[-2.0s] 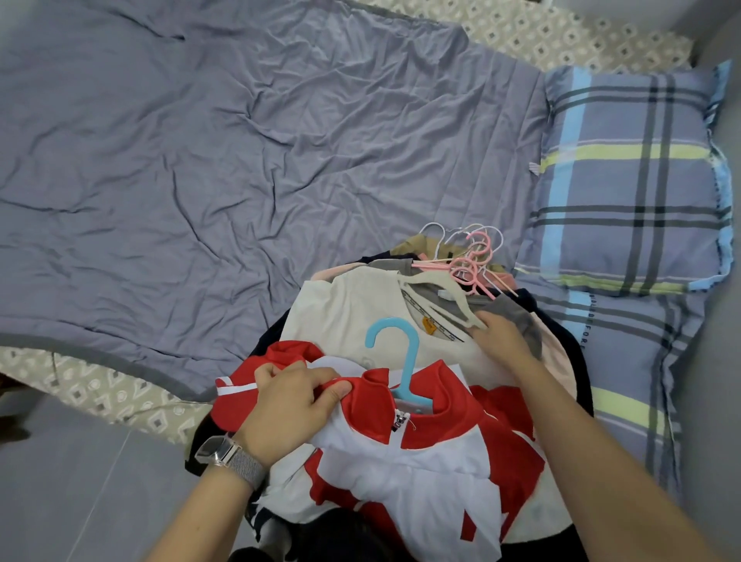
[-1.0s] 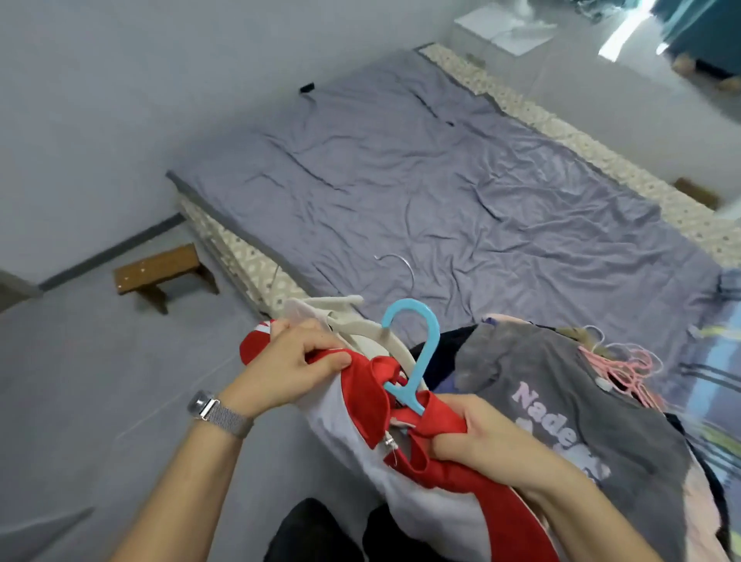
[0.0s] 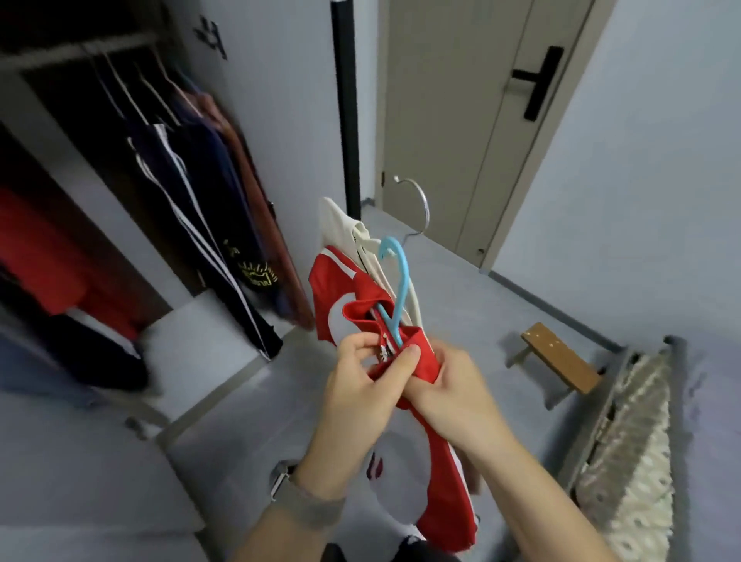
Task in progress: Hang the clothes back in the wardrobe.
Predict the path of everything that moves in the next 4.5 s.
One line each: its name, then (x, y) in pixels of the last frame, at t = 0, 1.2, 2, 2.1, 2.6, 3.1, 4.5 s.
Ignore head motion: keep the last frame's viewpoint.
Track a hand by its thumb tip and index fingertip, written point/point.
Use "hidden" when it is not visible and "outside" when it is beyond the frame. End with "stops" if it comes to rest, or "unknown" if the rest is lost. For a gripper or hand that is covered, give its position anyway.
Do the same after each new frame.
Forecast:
red and white track jacket on blue hanger: (399, 429) (91, 298) (25, 211) (23, 216) (13, 240) outside outside
white T-shirt on white hanger: (365, 255) (105, 250) (100, 179) (91, 181) (75, 199) (21, 184) (17, 196)
left hand: (420, 349)/(388, 337) (56, 236)/(61, 234) outside outside outside outside (83, 236)/(83, 216)
right hand: (394, 377)/(389, 370) (86, 241)/(85, 247) (89, 159)/(90, 170) (86, 159)/(89, 173) (78, 179)/(74, 188) outside (165, 238)/(171, 239)

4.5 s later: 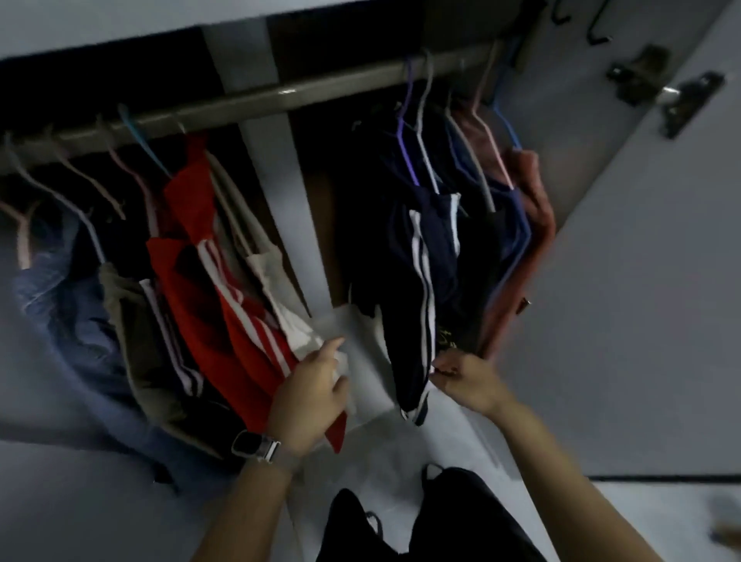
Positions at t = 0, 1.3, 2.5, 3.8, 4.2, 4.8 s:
left hand: (345, 372)/(344, 331) outside unknown

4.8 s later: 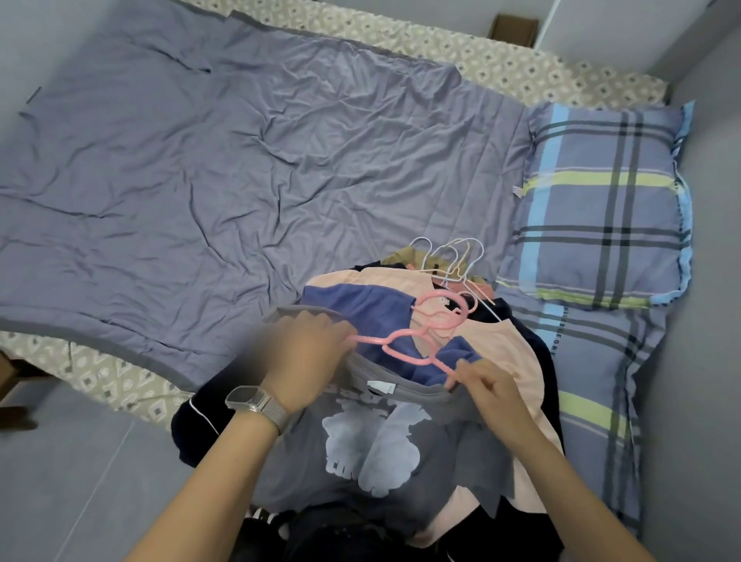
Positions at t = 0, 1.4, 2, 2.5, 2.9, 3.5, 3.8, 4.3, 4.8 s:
gray printed T-shirt on pink hanger: (382, 440) (341, 477) outside outside outside hidden hidden hidden hidden
blue top on pink hanger: (376, 315) (345, 343) outside outside hidden hidden hidden hidden hidden
left hand: (354, 335)/(350, 342) (271, 405)/(265, 428) outside unknown
right hand: (450, 360)/(443, 383) (394, 326)/(390, 335) outside outside unknown

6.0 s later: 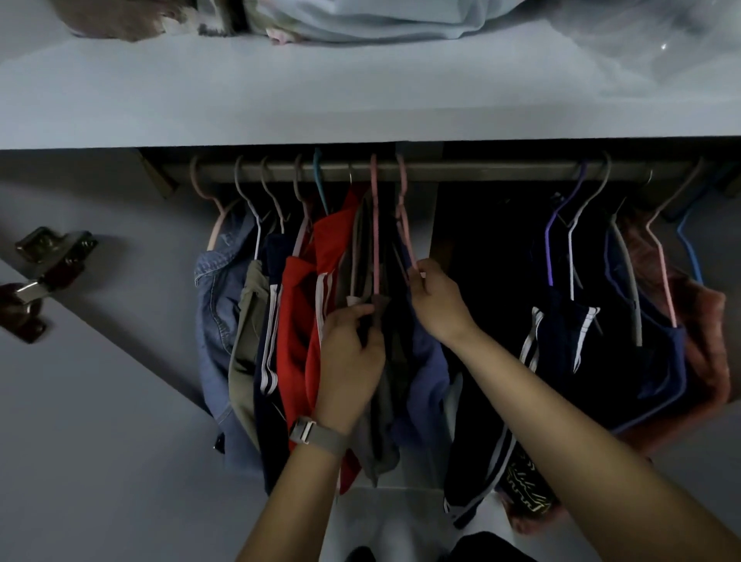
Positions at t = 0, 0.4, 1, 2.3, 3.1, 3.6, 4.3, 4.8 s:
gray printed T-shirt on pink hanger: (380, 394) (397, 379) (397, 379) hidden hidden hidden hidden hidden
blue top on pink hanger: (426, 377) (430, 371) (419, 362) hidden hidden hidden hidden hidden
left hand: (377, 324)/(380, 308) (369, 363)/(387, 345) (483, 475)/(504, 451) unknown
right hand: (415, 267)/(409, 279) (406, 277)/(396, 262) outside/(580, 560) unknown

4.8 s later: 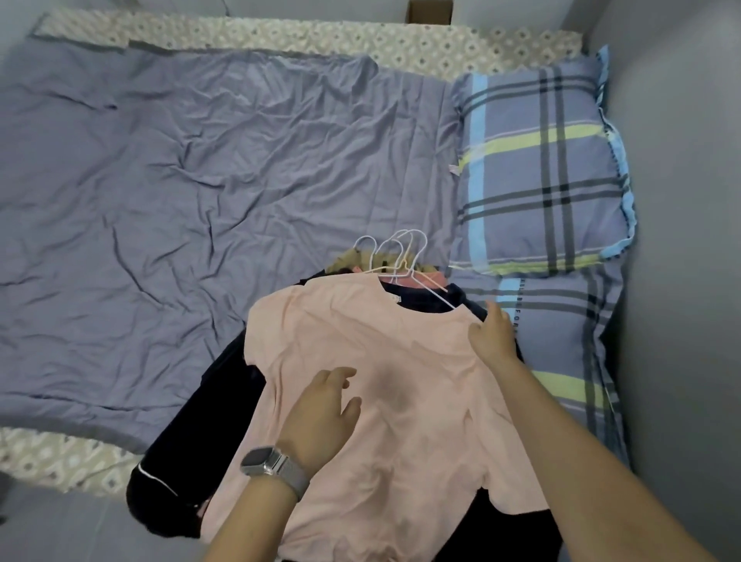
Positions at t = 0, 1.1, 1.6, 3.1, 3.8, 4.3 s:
pale pink T-shirt on white hanger: (388, 411) (383, 473) (391, 466) outside outside outside
navy velvet top on cream hanger: (214, 429) (214, 429) (351, 336) (131, 550) outside outside
left hand: (357, 393)/(355, 362) (300, 375)/(312, 383) (287, 391)/(299, 399) outside unknown
right hand: (476, 329)/(483, 310) (451, 389)/(509, 411) (437, 327)/(472, 303) outside unknown

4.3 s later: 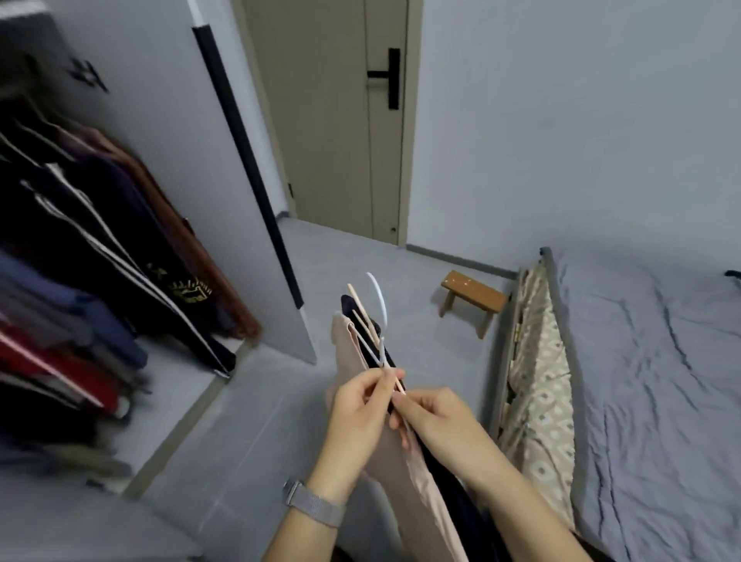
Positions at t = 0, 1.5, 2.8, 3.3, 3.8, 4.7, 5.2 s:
red and white track jacket on blue hanger: (58, 371) (58, 371) (58, 371) (58, 371) (58, 371) (58, 371) outside
pale pink T-shirt on white hanger: (405, 475) (74, 250) outside outside outside outside outside
navy velvet top on cream hanger: (452, 498) (101, 217) (3, 202) (18, 212) (13, 219) outside outside
left hand: (390, 369)/(407, 375) (23, 209)/(40, 218) outside outside outside outside outside
right hand: (389, 388)/(389, 430) (75, 199)/(76, 212) outside outside outside outside outside

